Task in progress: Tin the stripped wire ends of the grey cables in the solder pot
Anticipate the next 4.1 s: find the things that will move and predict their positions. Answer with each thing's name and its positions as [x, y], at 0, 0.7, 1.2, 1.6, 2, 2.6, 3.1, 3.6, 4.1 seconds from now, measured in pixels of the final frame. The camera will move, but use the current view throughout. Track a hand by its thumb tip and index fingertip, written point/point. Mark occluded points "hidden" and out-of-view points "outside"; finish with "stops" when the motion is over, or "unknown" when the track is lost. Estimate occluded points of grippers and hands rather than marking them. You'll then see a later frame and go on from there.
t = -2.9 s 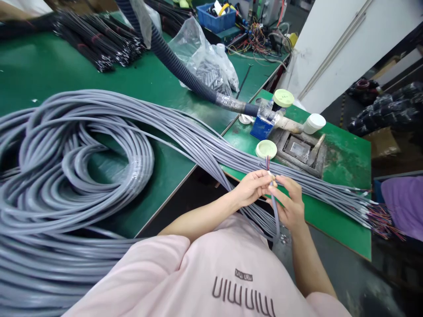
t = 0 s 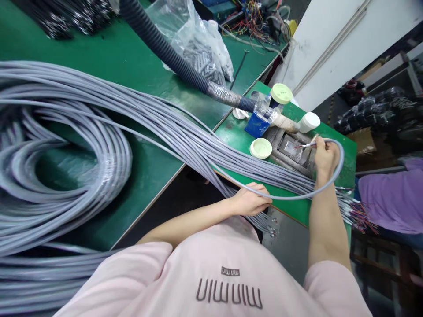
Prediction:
grey cable with stripped wire ends: hidden [280, 215] [274, 214] [276, 210] [273, 208] [278, 202] [278, 208] stops
left hand: [269, 208]/[272, 206] [280, 198]/[280, 199] [282, 199]/[274, 205] [281, 200]/[274, 198] [276, 190]/[269, 190] [274, 189]/[268, 190] [273, 188]/[267, 190] [274, 188]/[268, 189] [274, 186]/[269, 187]

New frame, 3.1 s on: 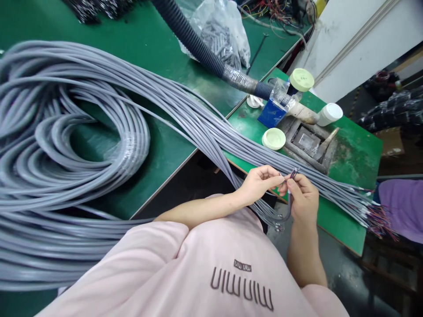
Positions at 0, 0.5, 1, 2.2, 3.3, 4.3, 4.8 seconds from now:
right hand: [288, 180]/[284, 180] [286, 178]/[286, 179] [287, 177]/[284, 181] [285, 179]/[283, 182] [282, 178]/[283, 186] [279, 178]/[280, 185] [279, 180]/[280, 185]

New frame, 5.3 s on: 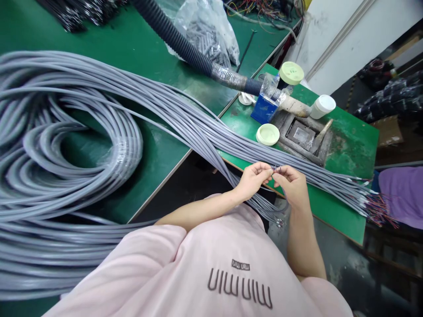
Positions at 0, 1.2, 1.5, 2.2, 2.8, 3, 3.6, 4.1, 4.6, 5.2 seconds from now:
grey cable with stripped wire ends: [284, 190] [287, 194] [287, 196] [287, 193] [283, 184] [283, 181] [307, 161] [307, 162] [335, 155] [332, 159]
left hand: [274, 170]/[271, 172] [278, 171]/[274, 172] [279, 171]/[276, 173] [278, 168]/[275, 170] [273, 159]/[270, 162] [272, 156]/[269, 160] [266, 163]/[268, 164] stops
right hand: [272, 173]/[274, 175] [281, 172]/[281, 174] [276, 177]/[284, 179] [279, 169]/[280, 171] [275, 160]/[276, 163] [274, 157]/[275, 160] [276, 133]/[286, 136] [273, 134]/[277, 137] [307, 134]/[315, 137] [305, 139]/[312, 139]

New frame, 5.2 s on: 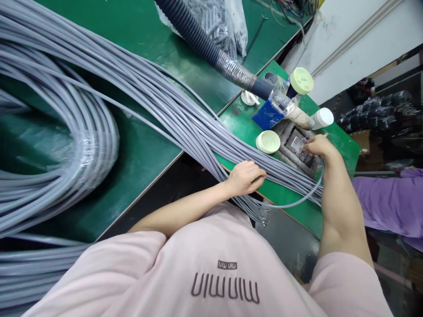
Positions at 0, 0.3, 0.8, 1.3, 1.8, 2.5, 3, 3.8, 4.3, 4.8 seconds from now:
grey cable with stripped wire ends: [323, 173] [330, 178] [304, 204] [291, 211] [278, 216] [273, 202] [274, 211] [280, 207] [277, 207] [282, 213]
left hand: [264, 177]/[265, 177] [264, 177]/[264, 177] [269, 182]/[268, 178] [280, 187]/[276, 183] [279, 189]/[274, 190] [280, 187]/[270, 185] [277, 183]/[268, 186] [279, 196]/[279, 189] [279, 184]/[273, 179] [278, 187]/[270, 184]
right hand: [300, 149]/[307, 151] [308, 154]/[314, 159] [289, 178]/[290, 182] [279, 185]/[277, 188] [275, 210]/[266, 209] [266, 199]/[264, 198] [269, 199]/[265, 200] [278, 201]/[273, 205] [273, 200]/[267, 202] [271, 198]/[269, 188]

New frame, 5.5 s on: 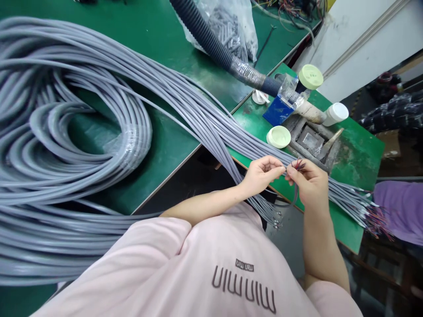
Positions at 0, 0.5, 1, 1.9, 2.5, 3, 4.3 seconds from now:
grey cable with stripped wire ends: [296, 190] [309, 171] [307, 169] [328, 177] [335, 176] [331, 192] [324, 263]
left hand: [288, 168]/[282, 169] [271, 162]/[273, 163] [270, 161]/[272, 162] [269, 162]/[271, 163] [269, 162]/[271, 163] [269, 163]/[270, 164] [279, 175]/[279, 173]
right hand: [288, 166]/[290, 168] [289, 135]/[292, 139] [280, 135]/[281, 135] [314, 143]/[318, 144] [322, 144]/[324, 148] [327, 166]/[325, 168] [341, 253]/[333, 255]

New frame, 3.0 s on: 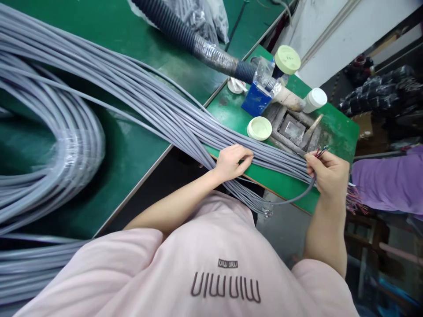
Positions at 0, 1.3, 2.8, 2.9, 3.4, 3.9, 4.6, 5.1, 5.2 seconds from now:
grey cable with stripped wire ends: [313, 181] [310, 245] [285, 208] [283, 207] [277, 200] [271, 193] [274, 204] [276, 186] [276, 183]
left hand: [251, 158]/[252, 158] [262, 168]/[263, 167] [297, 202]/[291, 199] [293, 204]/[287, 202] [282, 191]/[278, 187] [279, 178]/[271, 173] [275, 187]/[270, 186] [278, 167]/[270, 167] [276, 163]/[270, 164]
right hand: [307, 155]/[306, 158] [324, 233]/[317, 236] [280, 217]/[271, 210] [278, 214]/[268, 211] [273, 200]/[269, 210] [265, 194]/[261, 196] [276, 181]/[268, 188] [279, 166]/[277, 166] [278, 158]/[277, 160]

